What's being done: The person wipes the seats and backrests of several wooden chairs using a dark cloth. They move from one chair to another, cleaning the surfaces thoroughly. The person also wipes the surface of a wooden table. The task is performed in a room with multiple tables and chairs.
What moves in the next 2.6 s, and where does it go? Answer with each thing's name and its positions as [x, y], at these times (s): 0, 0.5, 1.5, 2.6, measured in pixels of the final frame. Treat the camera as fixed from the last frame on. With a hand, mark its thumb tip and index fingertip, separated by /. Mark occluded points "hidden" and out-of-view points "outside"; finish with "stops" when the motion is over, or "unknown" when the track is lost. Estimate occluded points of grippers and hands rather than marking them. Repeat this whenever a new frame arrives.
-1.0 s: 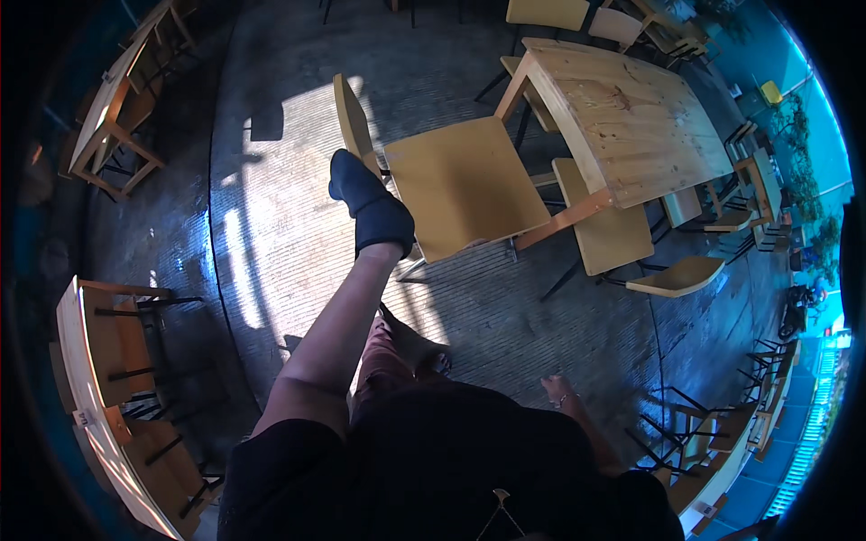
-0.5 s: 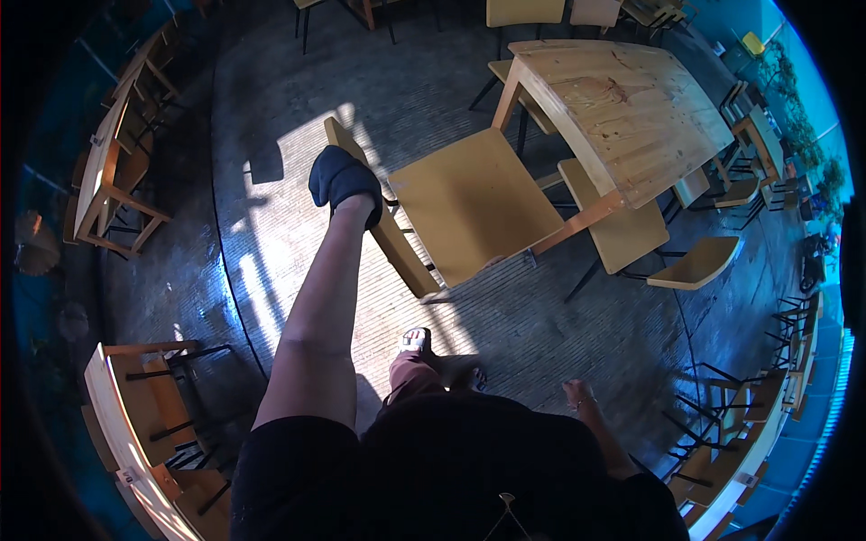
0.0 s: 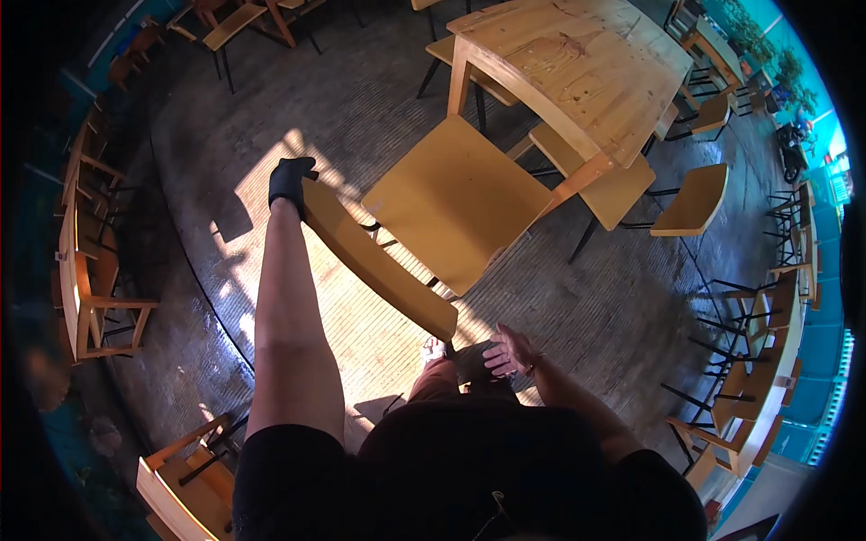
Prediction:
yellow wooden chair with black legs: [433, 223] [446, 196] [461, 186] [670, 263]
dark cloth: [290, 181] [295, 165] [294, 151] [683, 197]
left hand: [314, 164]/[317, 164] [313, 153]/[322, 149] [311, 142]/[319, 141] [685, 207]/[697, 189]
right hand: [501, 323]/[492, 340] [453, 278]/[437, 283] [435, 271]/[427, 285] [609, 405]/[603, 415]

